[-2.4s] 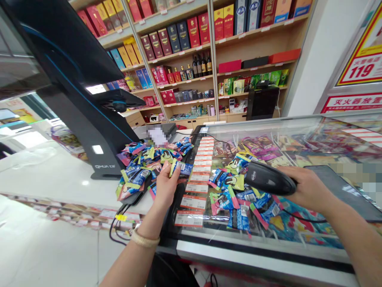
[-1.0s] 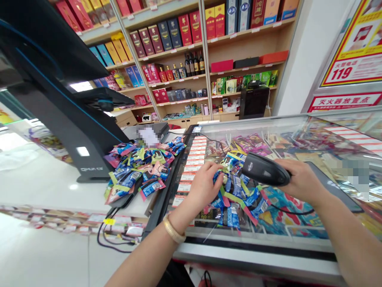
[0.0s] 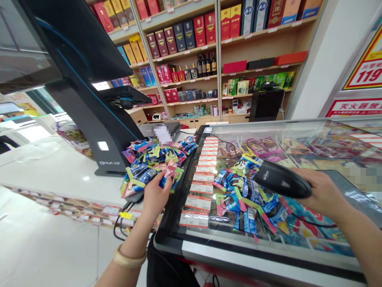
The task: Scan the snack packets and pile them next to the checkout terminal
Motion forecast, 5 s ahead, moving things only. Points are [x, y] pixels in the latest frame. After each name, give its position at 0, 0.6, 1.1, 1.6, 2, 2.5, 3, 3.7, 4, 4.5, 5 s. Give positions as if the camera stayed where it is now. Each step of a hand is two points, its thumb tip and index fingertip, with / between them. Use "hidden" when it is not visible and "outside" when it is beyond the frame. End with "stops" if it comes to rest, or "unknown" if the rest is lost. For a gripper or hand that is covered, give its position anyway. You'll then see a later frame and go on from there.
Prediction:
black handheld barcode scanner: [282, 179] [281, 183] [278, 184] [281, 184] [289, 174] [289, 175] [286, 176] [278, 180] [278, 178] [287, 172] [290, 176]
blue snack packet with pink ends: [169, 175] [223, 158] [222, 168] [223, 167] [227, 180] [219, 179] [219, 179] hidden hidden hidden hidden
blue snack packet with green ends: hidden hidden hidden hidden [147, 175] [147, 175] [148, 176] [227, 161] [233, 161] [223, 174] [206, 189]
left hand: [171, 177]/[171, 175] [220, 160]/[229, 156] [216, 163]/[228, 161] [220, 163]/[235, 162] [232, 184]/[230, 179] [156, 174]/[145, 162] [149, 178]/[143, 167] [223, 166]/[223, 150] [229, 166]/[227, 149] [225, 176]/[223, 165] [146, 186]/[139, 172]
right hand: [285, 186]/[279, 180] [284, 188]/[276, 181] [282, 189]/[275, 184] [283, 189]/[280, 188] [291, 180]/[285, 174] [289, 184]/[285, 177] [286, 184]/[282, 176] [282, 187]/[276, 182] [282, 187]/[281, 185] [288, 180]/[284, 174] [291, 185]/[286, 176]

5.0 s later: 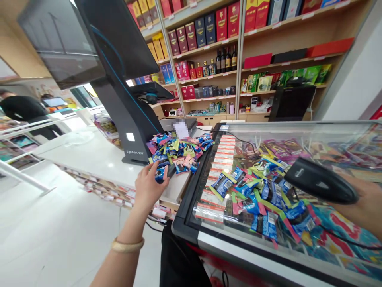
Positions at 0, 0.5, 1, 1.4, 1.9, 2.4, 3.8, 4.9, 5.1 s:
black handheld barcode scanner: [320, 182] [314, 182] [310, 189] [300, 193] [318, 179] [320, 179] [316, 190] [325, 178] [324, 180]
blue snack packet with pink ends: [161, 171] [160, 171] [206, 168] [254, 166] [241, 168] [237, 176] hidden hidden hidden
blue snack packet with green ends: hidden hidden [166, 167] [166, 167] [166, 167] [166, 167] [232, 161] [251, 169] [249, 173]
right hand: [320, 191]/[314, 181] [311, 191]/[309, 182] [313, 194]/[304, 185] [311, 199]/[300, 189] [327, 187]/[315, 178] [330, 186]/[319, 178] [315, 197]/[307, 189] [329, 186]/[320, 179] [325, 188]/[319, 182]

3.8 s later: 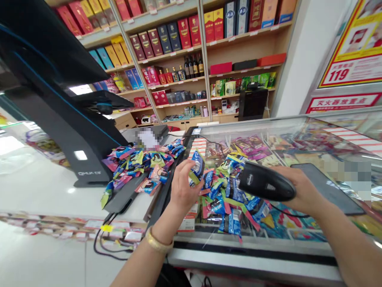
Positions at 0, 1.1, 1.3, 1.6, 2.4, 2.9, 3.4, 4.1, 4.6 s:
black handheld barcode scanner: [266, 182] [272, 170] [272, 171] [271, 175] [269, 175] [264, 180] [256, 184] [267, 174] [269, 175]
blue snack packet with green ends: [196, 168] [217, 172] [216, 175] [216, 175] [216, 175] hidden hidden hidden hidden
blue snack packet with pink ends: [147, 187] [147, 187] [147, 187] [149, 187] [152, 187] [204, 169] [213, 168] [220, 170] [220, 170]
left hand: [197, 173]/[194, 164] [217, 177]/[212, 162] [211, 183]/[206, 167] [164, 187]/[157, 172] [156, 192]/[155, 188] [212, 179]/[208, 170] [218, 177]/[215, 169] [190, 176]/[189, 164] [117, 192]/[106, 187]
right hand: [265, 189]/[260, 182] [275, 177]/[269, 172] [273, 179]/[269, 174] [272, 183]/[266, 174] [270, 181]/[266, 175] [267, 185]/[259, 178] [265, 189]/[258, 186] [270, 180]/[264, 174] [270, 181]/[267, 175]

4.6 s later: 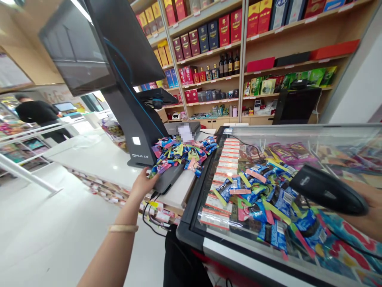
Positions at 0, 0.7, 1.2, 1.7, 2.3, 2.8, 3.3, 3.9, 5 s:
black handheld barcode scanner: [327, 190] [327, 196] [317, 200] [319, 198] [329, 188] [328, 188] [327, 188] [325, 196] [323, 196]
blue snack packet with green ends: [152, 171] [175, 168] [246, 165] [251, 168] [246, 168] [228, 166] stops
blue and pink snack packet: hidden hidden [200, 166] [200, 166] [200, 166] [196, 166] [195, 168] [230, 169] [250, 174]
left hand: [158, 174]/[150, 169] [183, 171]/[178, 164] [253, 174]/[239, 151] [257, 175]/[244, 153] [249, 174]/[239, 158] [197, 171]/[192, 159] [193, 171]/[193, 162] [225, 160]/[237, 156] [252, 167]/[257, 153]
right hand: [328, 198]/[324, 190] [328, 200]/[320, 192] [322, 205]/[314, 199] [324, 203]/[315, 197] [329, 195]/[324, 186] [329, 196]/[323, 186] [325, 196]/[322, 187] [327, 202]/[317, 193] [328, 201]/[319, 193]

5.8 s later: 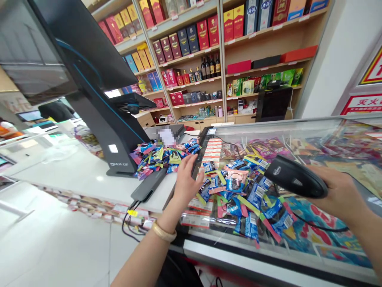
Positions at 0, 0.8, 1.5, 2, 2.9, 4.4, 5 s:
black handheld barcode scanner: [295, 177] [290, 182] [279, 195] [281, 196] [282, 187] [281, 189] [281, 191]
blue snack packet with green ends: hidden hidden [226, 175] [225, 177] [209, 213] stops
left hand: [201, 169]/[198, 155] [157, 154]/[160, 150] [219, 152]/[234, 159] [220, 155]/[237, 163] [202, 173]/[198, 159] [215, 154]/[225, 163] [213, 157]/[222, 157]
right hand: [298, 182]/[292, 176] [292, 186]/[287, 181] [284, 196]/[274, 187] [284, 199]/[274, 191] [283, 191]/[276, 184] [283, 192]/[276, 183] [280, 194]/[274, 187]

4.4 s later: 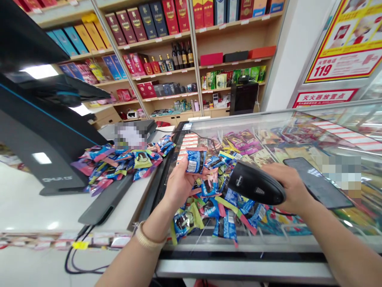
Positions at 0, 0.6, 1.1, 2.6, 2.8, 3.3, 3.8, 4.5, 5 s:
black handheld barcode scanner: [256, 184] [256, 186] [258, 177] [253, 182] [250, 182] [252, 181] [264, 145] [267, 155] [263, 158]
left hand: [188, 155]/[201, 163] [187, 158]/[197, 156] [195, 168]/[200, 159] [197, 159]/[193, 149] [200, 161]/[195, 152] [200, 162]/[194, 152] [199, 158]/[195, 151] [176, 133]/[167, 135] [171, 137]/[167, 133]
right hand: [257, 187]/[251, 179] [255, 190]/[249, 183] [257, 184]/[251, 173] [256, 187]/[248, 181] [254, 186]/[246, 181] [255, 186]/[248, 181] [267, 154]/[266, 147] [271, 159]/[267, 153] [268, 160]/[262, 156]

